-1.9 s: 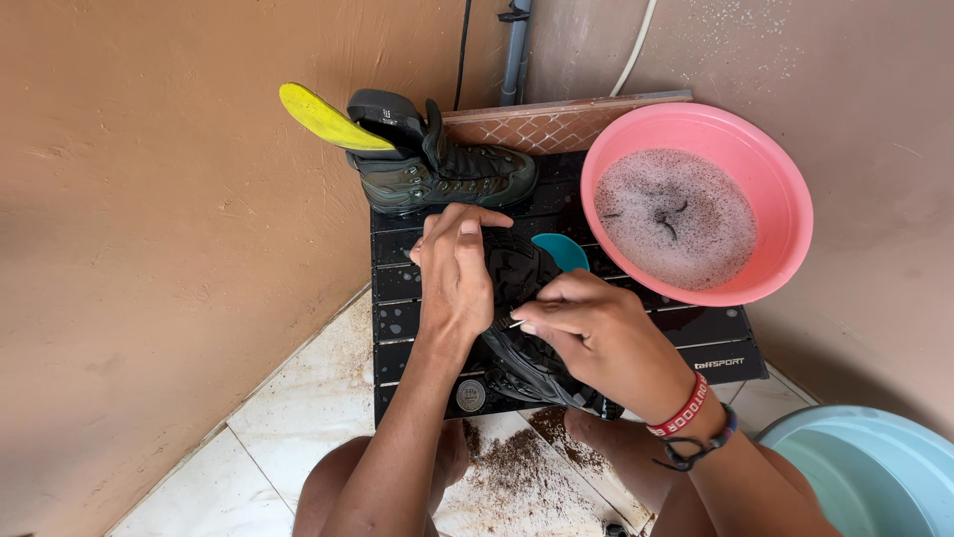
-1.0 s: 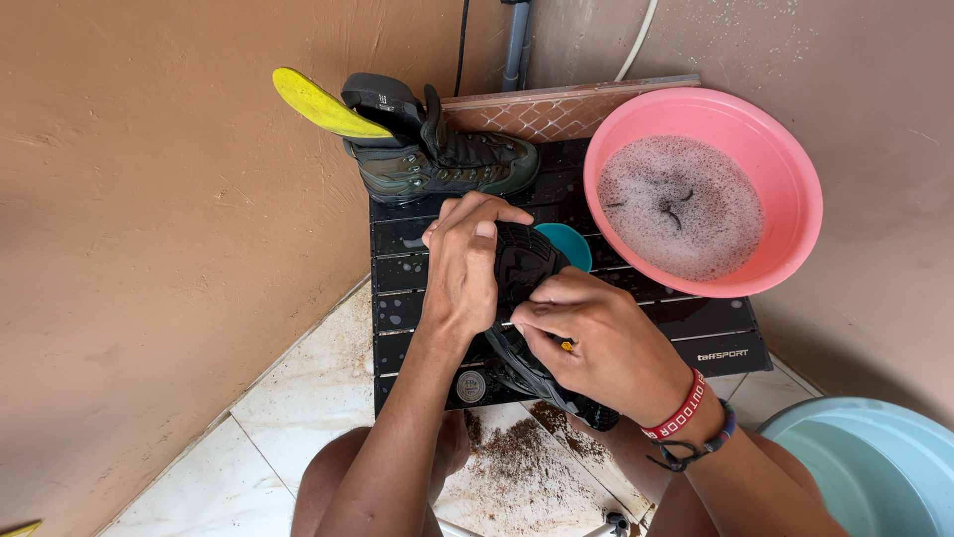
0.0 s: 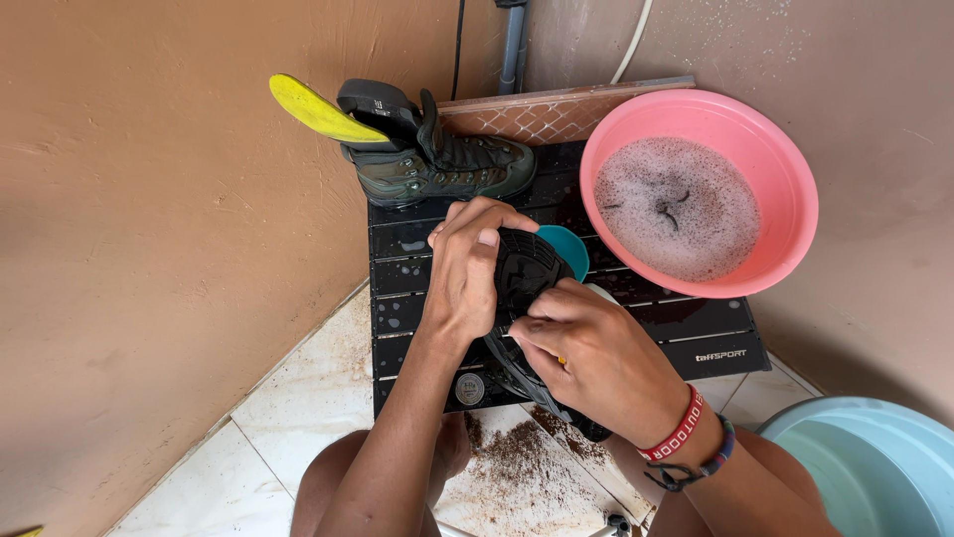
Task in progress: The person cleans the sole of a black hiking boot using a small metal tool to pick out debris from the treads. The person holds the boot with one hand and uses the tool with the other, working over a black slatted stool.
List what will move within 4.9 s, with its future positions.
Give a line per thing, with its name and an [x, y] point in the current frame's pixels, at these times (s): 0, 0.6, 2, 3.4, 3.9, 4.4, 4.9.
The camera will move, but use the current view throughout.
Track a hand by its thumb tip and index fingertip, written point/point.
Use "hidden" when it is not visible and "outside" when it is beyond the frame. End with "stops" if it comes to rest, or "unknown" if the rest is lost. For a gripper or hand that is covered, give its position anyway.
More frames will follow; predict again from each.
black hiking boot: [523, 297] [529, 297] [536, 301] [533, 292] [535, 279] stops
small metal pick tool: [507, 334] [504, 328] [516, 335] [523, 315] [533, 315] [516, 314] [513, 320]
left hand: [485, 231]/[538, 233] [484, 232]/[536, 234] [506, 245]/[556, 245] [498, 219]/[537, 219] [498, 219]/[545, 224] stops
right hand: [530, 325]/[542, 352] [515, 334]/[505, 335] [528, 335]/[545, 350] [527, 323]/[520, 311] [533, 317]/[529, 320] [527, 311]/[529, 326] [525, 321]/[529, 329]

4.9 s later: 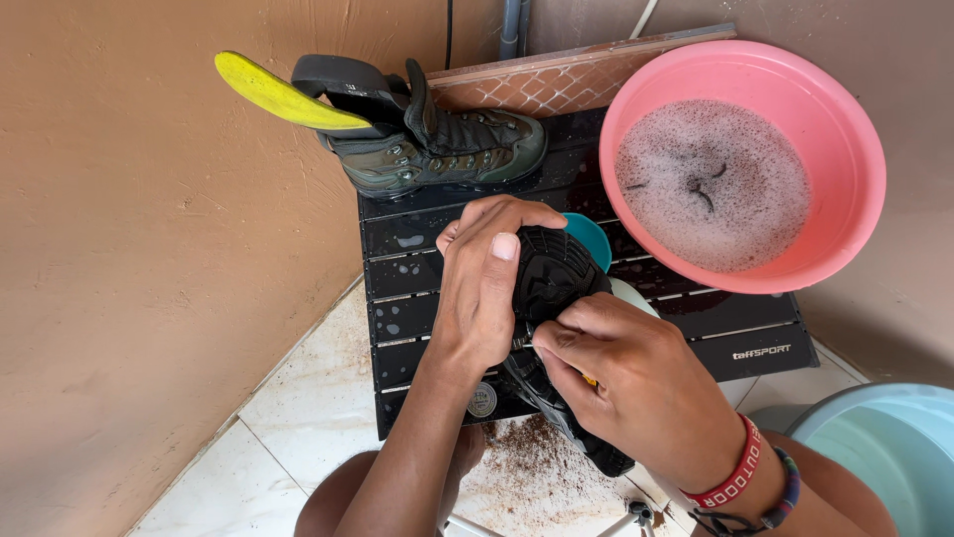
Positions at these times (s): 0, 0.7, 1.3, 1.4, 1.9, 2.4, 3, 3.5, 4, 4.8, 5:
black hiking boot: [556, 309] [558, 310] [556, 316] [553, 316] [552, 323] [557, 323] [554, 326] [554, 328] [561, 329] stops
small metal pick tool: [528, 345] [528, 345] [529, 356] [527, 350] [528, 360] [532, 357] stops
left hand: [499, 235]/[564, 232] [507, 244]/[572, 242] [489, 247]/[571, 239] [483, 245]/[573, 239] [473, 248]/[572, 234] [494, 252]/[581, 242] [483, 233]/[582, 230] [493, 228]/[584, 238] [504, 231]/[577, 231] [506, 230]/[570, 222] [499, 227]/[561, 219]
right hand: [542, 346]/[547, 355] [544, 341]/[547, 357] [543, 356]/[542, 362] [543, 353]/[536, 356] [547, 358]/[530, 363] [553, 361]/[542, 373] [550, 360]/[549, 368] [552, 370]/[577, 398] [559, 360]/[574, 392] [562, 363]/[561, 388] [557, 366]/[554, 378]

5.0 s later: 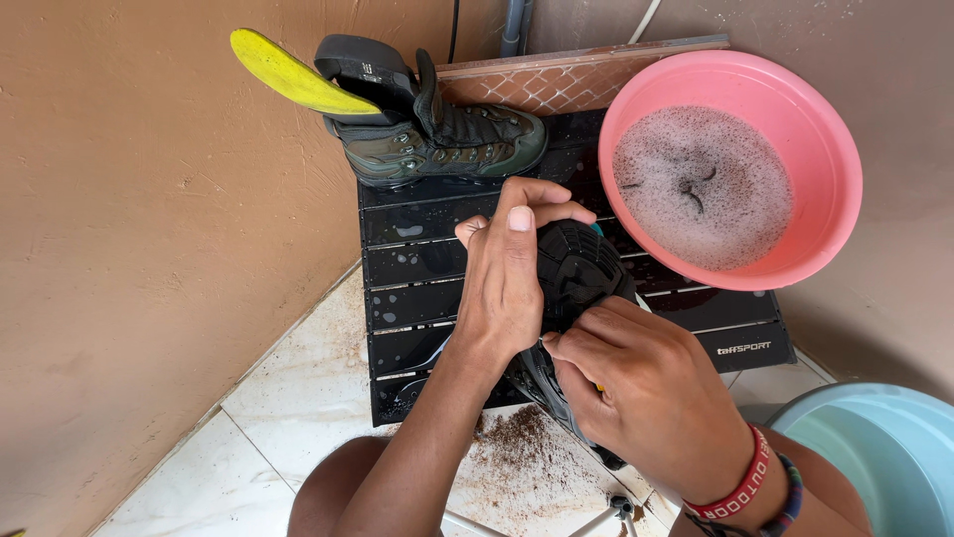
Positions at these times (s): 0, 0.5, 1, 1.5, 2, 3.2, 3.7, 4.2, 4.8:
small metal pick tool: [543, 340] [550, 336] [543, 338] [553, 353] [555, 339] [528, 358] [533, 356] [531, 361] [546, 355]
left hand: [513, 209]/[567, 207] [506, 206]/[557, 198] [506, 205]/[555, 199] [511, 208]/[562, 205] [489, 208]/[538, 198] [490, 227]/[543, 207] [501, 226]/[552, 208] [504, 227]/[551, 208] [513, 228]/[558, 209]
right hand: [559, 347]/[557, 359] [569, 350]/[570, 361] [561, 342]/[555, 353] [568, 355]/[571, 373] [569, 343]/[555, 337] [548, 354]/[549, 368] [553, 351]/[546, 365] [538, 357]/[594, 395] [559, 351]/[559, 363]

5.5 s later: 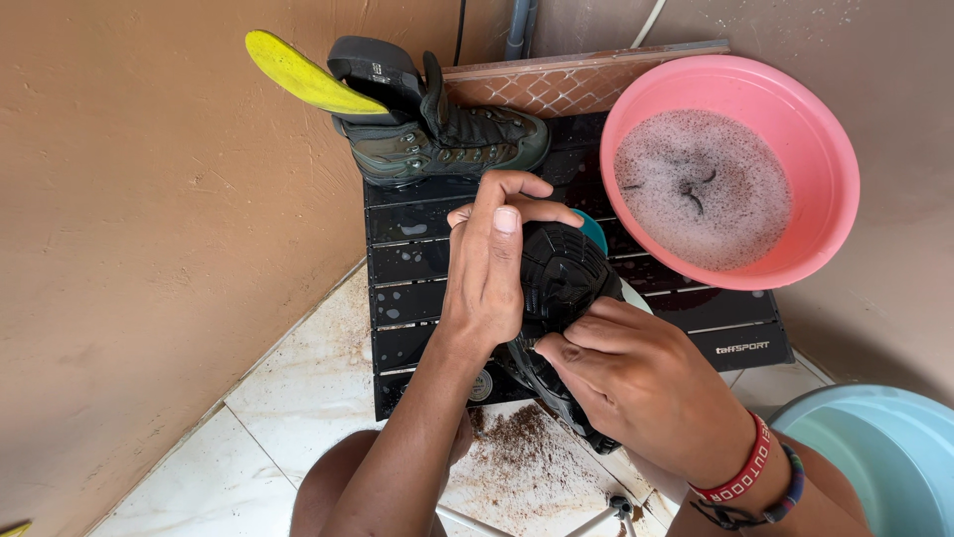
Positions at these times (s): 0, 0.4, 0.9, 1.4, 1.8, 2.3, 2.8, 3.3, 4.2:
small metal pick tool: [532, 349] [556, 362] [573, 332] [543, 346] [535, 339] [532, 336] [539, 342] [540, 345] [543, 329]
left hand: [501, 213]/[547, 200] [519, 220]/[562, 207] [510, 220]/[560, 216] [505, 219]/[559, 212] [494, 203]/[549, 199] [486, 188]/[544, 193] [505, 194]/[558, 192] [510, 194]/[557, 188] [483, 185]/[531, 175]
right hand: [540, 348]/[579, 381] [594, 344]/[569, 370] [593, 334]/[570, 330] [559, 355]/[583, 367] [554, 349]/[571, 357] [549, 344]/[560, 350] [551, 348]/[578, 360] [553, 351]/[580, 366] [555, 345]/[562, 334]

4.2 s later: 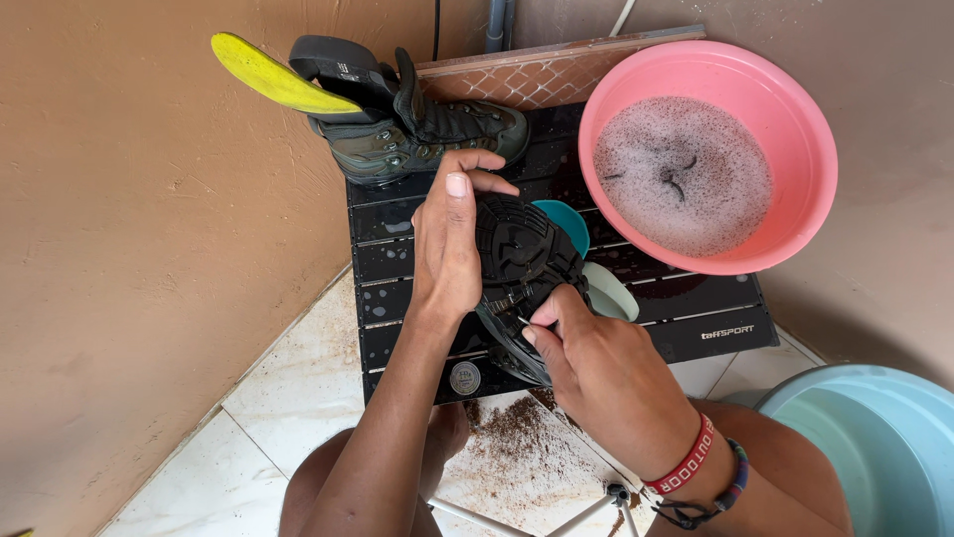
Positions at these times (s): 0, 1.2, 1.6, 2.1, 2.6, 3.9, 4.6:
right hand: [535, 336]/[542, 325] [516, 329]/[530, 323] [520, 319]/[525, 332] [524, 315]/[529, 334] [526, 313]/[529, 333] [544, 308]/[513, 309] [538, 306]/[509, 296]

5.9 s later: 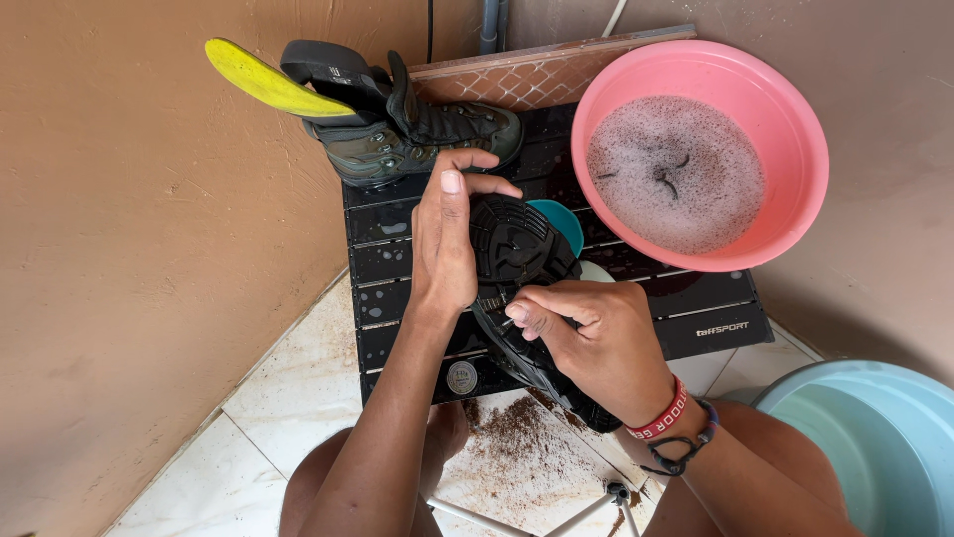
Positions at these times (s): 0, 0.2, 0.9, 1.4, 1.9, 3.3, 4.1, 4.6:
small metal pick tool: [508, 321] [512, 328] [509, 323] [525, 314] [536, 310] [527, 311] [540, 330] [518, 332]
left hand: [442, 177]/[496, 165] [443, 178]/[498, 165] [444, 175]/[498, 162] [443, 175]/[494, 167] [439, 166]/[475, 170] [434, 172]/[472, 167] [451, 182]/[501, 176] [453, 187]/[500, 176]
right hand: [526, 305]/[508, 304] [525, 309]/[503, 306] [522, 305]/[502, 301] [542, 309]/[524, 299] [563, 308]/[548, 320] [547, 321]/[552, 336] [547, 318]/[533, 318] [527, 323]/[536, 340]

